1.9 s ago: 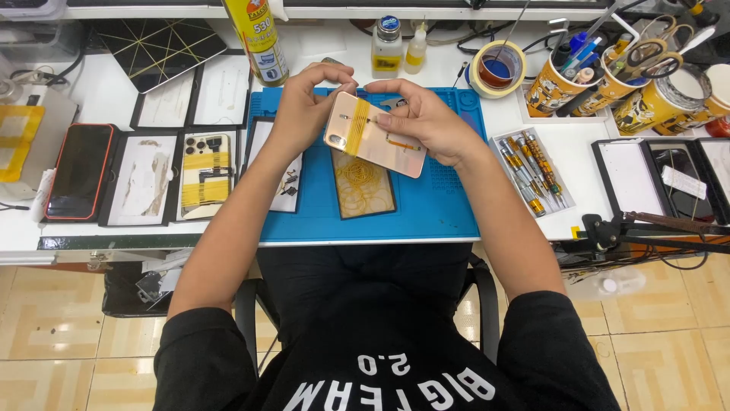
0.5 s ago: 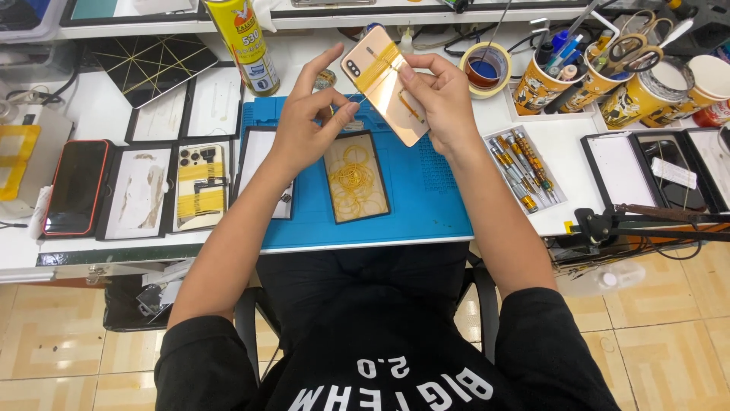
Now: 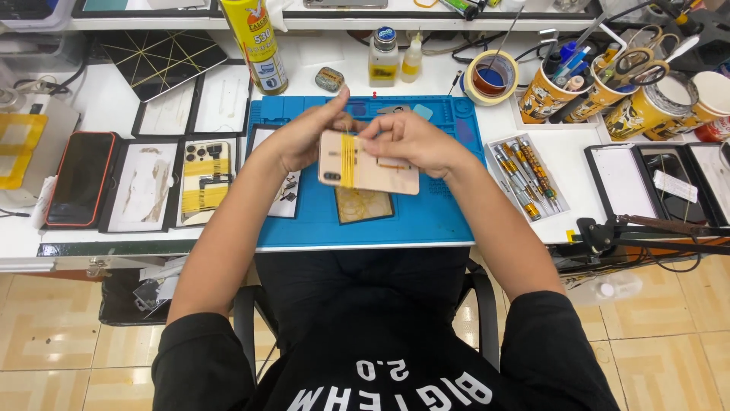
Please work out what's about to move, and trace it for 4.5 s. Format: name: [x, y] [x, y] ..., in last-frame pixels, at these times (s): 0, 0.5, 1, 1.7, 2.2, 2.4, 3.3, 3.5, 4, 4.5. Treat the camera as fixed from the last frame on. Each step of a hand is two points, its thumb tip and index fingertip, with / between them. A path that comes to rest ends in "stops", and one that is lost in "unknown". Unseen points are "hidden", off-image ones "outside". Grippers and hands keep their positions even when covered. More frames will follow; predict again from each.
rose gold smartphone: [368, 163] [391, 149] [383, 116] [392, 106] [392, 103] [390, 102] stops
left hand: [350, 86]/[358, 134] [373, 128]/[382, 124] [373, 141]/[382, 103] [371, 119]/[356, 75] [365, 114]/[356, 65] [364, 111]/[357, 65] [363, 108]/[355, 62] stops
right hand: [362, 145]/[358, 143] [390, 129]/[388, 123] [391, 98]/[389, 91] [399, 88]/[407, 82] [403, 81]/[409, 82] [407, 78]/[411, 81] [406, 77]/[407, 76] stops

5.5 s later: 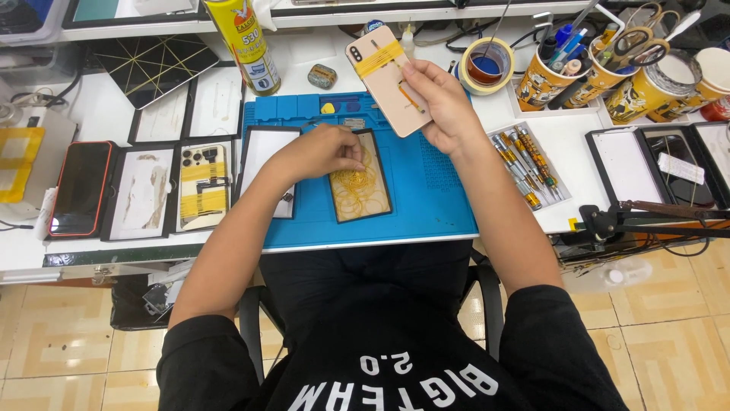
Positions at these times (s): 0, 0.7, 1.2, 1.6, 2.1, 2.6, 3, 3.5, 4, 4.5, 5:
rose gold smartphone: [390, 81] [388, 84] [384, 88] [384, 89] [381, 93] [363, 145] [363, 158] [367, 152] [388, 76] [371, 114] [375, 163]
yellow rubber band: hidden hidden hidden [355, 160] [359, 156] [346, 104] [349, 112] [350, 112] [355, 99] hidden hidden
left hand: [363, 170]/[358, 166] [359, 159]/[371, 154] [354, 180]/[353, 170] [358, 163]/[358, 163] [357, 158]/[362, 153] [339, 95]/[344, 96] [344, 104]/[349, 100] [339, 98]/[342, 99] [351, 104]/[345, 117] [344, 92]/[337, 132] [346, 103]/[361, 132]
right hand: [405, 68]/[401, 68] [399, 72]/[396, 68] [394, 75]/[394, 73] [394, 75]/[394, 73] [389, 81]/[388, 76] [364, 132]/[356, 118] [361, 143]/[345, 121] [365, 136]/[361, 131] [406, 64]/[406, 46] [382, 93]/[375, 92] [368, 146]/[362, 144]

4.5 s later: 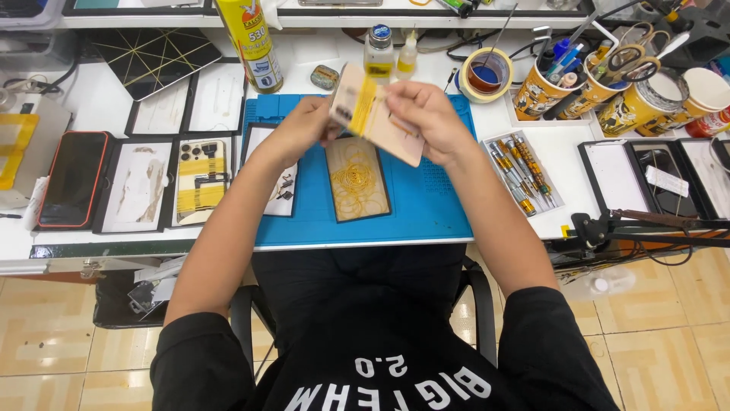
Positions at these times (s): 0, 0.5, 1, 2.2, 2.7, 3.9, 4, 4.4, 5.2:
rose gold smartphone: [378, 115] [380, 164] [388, 169] [375, 105] [380, 94] stops
left hand: [352, 93]/[343, 132] [356, 103]/[367, 133] [357, 163]/[368, 146] [368, 114]/[371, 85] [367, 109]/[346, 58] [357, 105]/[349, 61] [357, 105]/[348, 60] [355, 102]/[344, 56] [354, 100]/[345, 57]
right hand: [389, 96]/[382, 94] [374, 146]/[367, 144] [378, 147]/[370, 145] [385, 91]/[379, 78] [396, 80]/[391, 70] [397, 81]/[405, 79] [396, 80]/[405, 77] [404, 74]/[402, 75] [405, 74]/[400, 68]

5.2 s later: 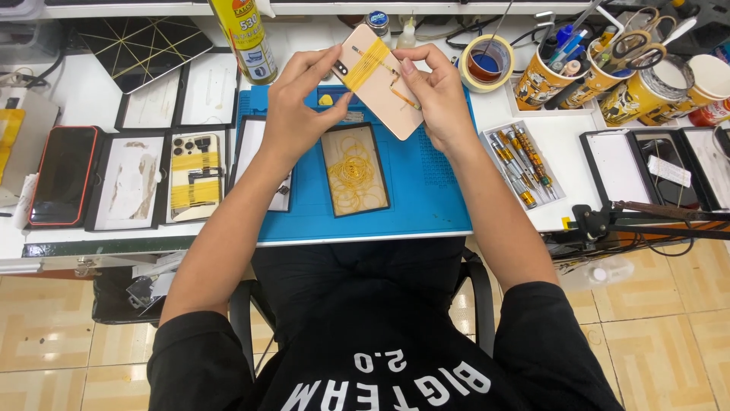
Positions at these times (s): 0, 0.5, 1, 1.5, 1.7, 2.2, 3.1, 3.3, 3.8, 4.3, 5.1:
rose gold smartphone: [380, 82] [378, 83] [379, 89] [386, 75] [385, 72] [388, 72] [385, 75] [385, 75] [382, 78] [356, 132] [360, 144]
yellow rubber band: hidden hidden hidden hidden hidden [359, 152] [361, 149] [361, 148] [360, 140] [336, 90] [352, 105]
left hand: [349, 91]/[338, 46] [350, 91]/[338, 41] [351, 96]/[343, 47] [359, 167]/[360, 159] [360, 163]/[359, 161] [359, 153]/[366, 145] [360, 145]/[361, 145] [360, 144]/[360, 142] [358, 135]/[366, 130] [335, 82]/[331, 79] [350, 99]/[344, 92]
right hand: [402, 64]/[396, 57] [403, 60]/[395, 60] [399, 66]/[389, 56] [406, 62]/[406, 41] [407, 64]/[400, 64] [410, 62]/[400, 63] [407, 62]/[398, 67] [407, 62]/[398, 65] [395, 69]/[390, 65] [361, 120]/[355, 115] [362, 134]/[350, 108]

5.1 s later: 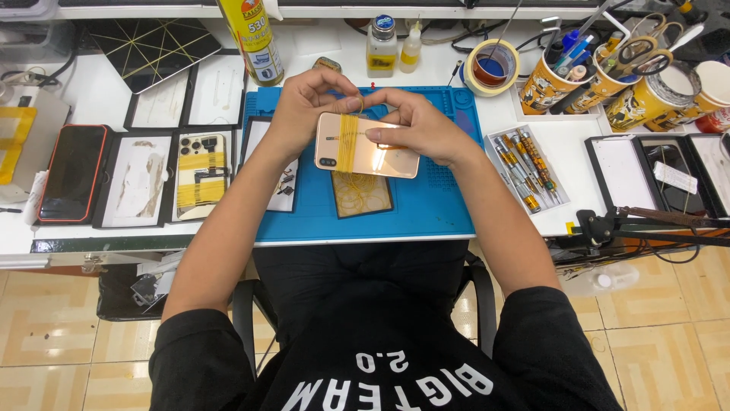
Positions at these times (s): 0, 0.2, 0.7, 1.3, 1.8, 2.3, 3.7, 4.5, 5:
rose gold smartphone: [366, 145] [367, 145] [371, 151] [390, 81] [389, 73] [376, 81] [400, 123] [389, 85] [388, 87]
yellow rubber band: [359, 106] [358, 109] [363, 114] [368, 96] [372, 98] [370, 99] hidden hidden hidden
left hand: [358, 101]/[352, 94] [359, 102]/[353, 95] [364, 106]/[358, 95] [366, 102]/[361, 96] [368, 104]/[366, 97] [367, 108]/[366, 96] [376, 117]/[392, 107] [375, 106]/[355, 51] [370, 105]/[347, 49]
right hand: [369, 135]/[357, 109] [369, 134]/[360, 118] [367, 138]/[361, 125] [409, 69]/[405, 54] [410, 62]/[411, 55] [397, 70]/[397, 62] [400, 106]/[395, 101] [405, 73]/[402, 62] [402, 72]/[413, 68]

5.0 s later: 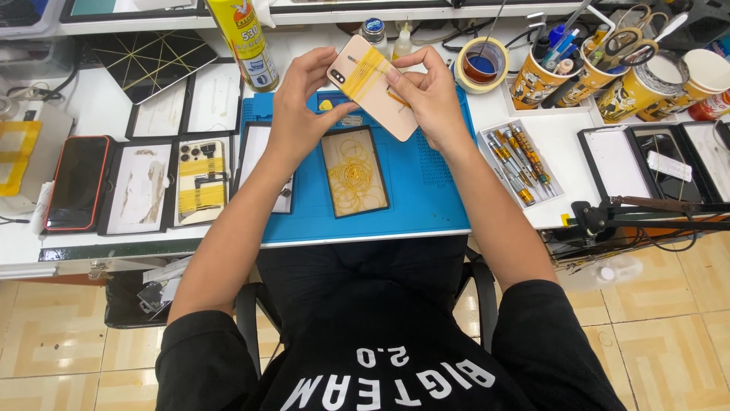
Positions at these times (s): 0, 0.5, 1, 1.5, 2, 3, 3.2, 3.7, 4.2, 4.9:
rose gold smartphone: [374, 88] [373, 83] [372, 83] [373, 83] [362, 100] [359, 106] [357, 106] [355, 107] [356, 107] [371, 78]
left hand: [358, 106]/[332, 52] [351, 104]/[322, 49] [350, 101]/[323, 49] [349, 100]/[324, 50] [356, 104]/[343, 67] [331, 78]/[341, 86] [329, 79]/[340, 86] [334, 83]/[340, 83] [333, 82]/[342, 82] [359, 174]/[359, 166]
right hand: [387, 73]/[398, 68] [397, 66]/[394, 64] [394, 71]/[390, 62] [395, 73]/[388, 59] [379, 80]/[370, 88] [366, 96]/[365, 95] [365, 95]/[363, 97] [366, 91]/[361, 96] [363, 100]/[360, 95] [392, 72]/[386, 69]

